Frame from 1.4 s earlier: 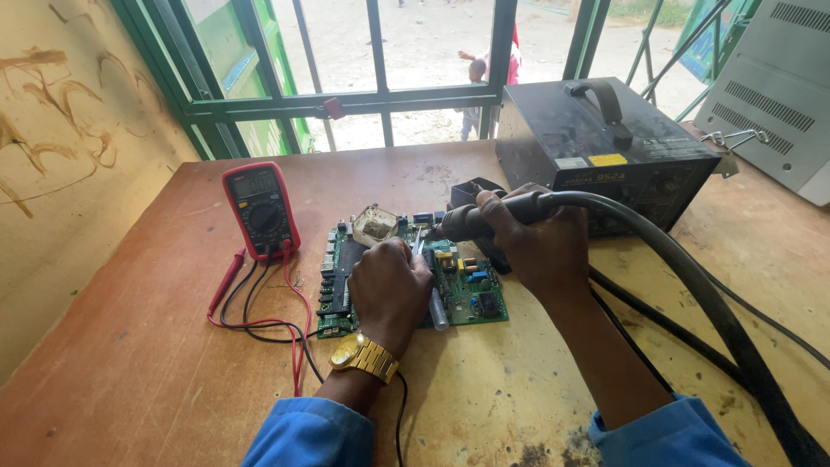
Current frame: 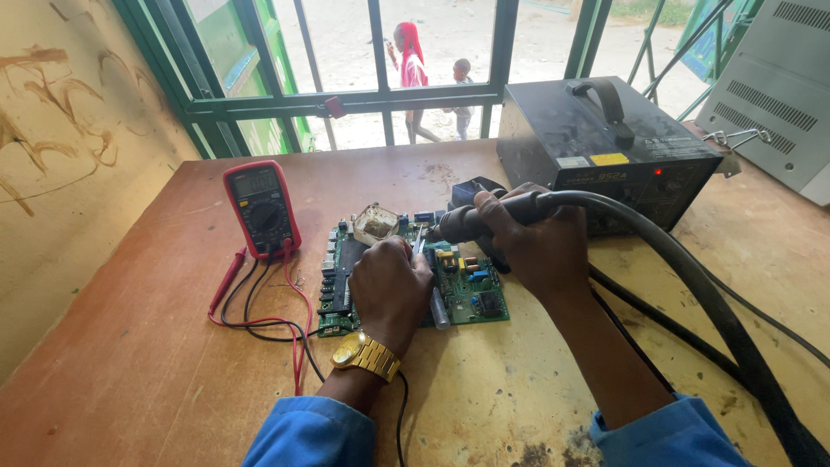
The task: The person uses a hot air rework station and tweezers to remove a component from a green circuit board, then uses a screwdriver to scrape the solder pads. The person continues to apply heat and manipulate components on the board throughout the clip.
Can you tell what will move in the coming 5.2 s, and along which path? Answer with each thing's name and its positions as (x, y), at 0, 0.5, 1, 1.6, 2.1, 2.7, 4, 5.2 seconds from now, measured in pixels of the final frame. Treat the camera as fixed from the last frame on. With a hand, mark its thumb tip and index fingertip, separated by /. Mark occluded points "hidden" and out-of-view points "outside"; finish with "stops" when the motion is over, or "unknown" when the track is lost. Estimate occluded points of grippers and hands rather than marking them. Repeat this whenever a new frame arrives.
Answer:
metal tweezers: (419, 244) (416, 245) (416, 243) (417, 242) (419, 239) (419, 238) (415, 230) (412, 210)
left hand: (418, 260)/(411, 265) (419, 259)/(411, 261) (416, 258)/(408, 261) (416, 259)/(408, 261) (419, 259)/(406, 257) (408, 265)/(407, 267) (409, 259)/(408, 256) (398, 235)/(398, 231)
right hand: (483, 197)/(493, 220) (485, 195)/(495, 221) (484, 194)/(494, 220) (487, 188)/(496, 218) (491, 190)/(498, 213) (493, 190)/(500, 215) (494, 189)/(503, 212) (503, 184)/(508, 206)

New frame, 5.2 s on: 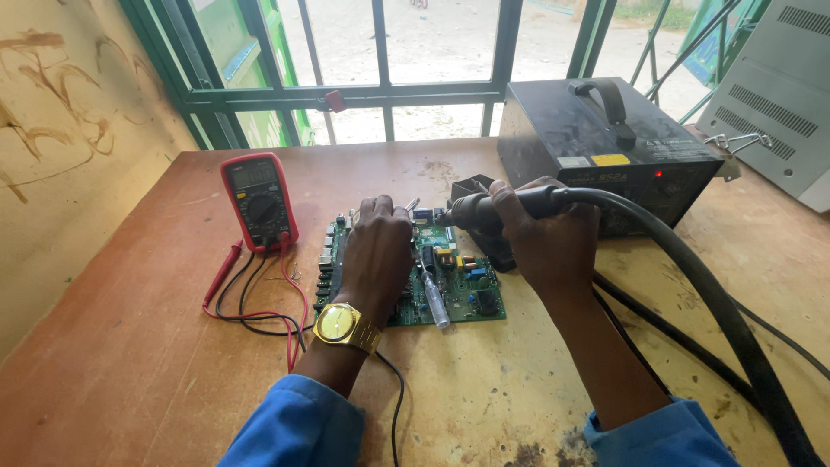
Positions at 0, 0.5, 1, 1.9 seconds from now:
left hand: (396, 232)/(397, 228) (383, 227)/(383, 225) (384, 233)/(386, 231) (384, 227)/(379, 226)

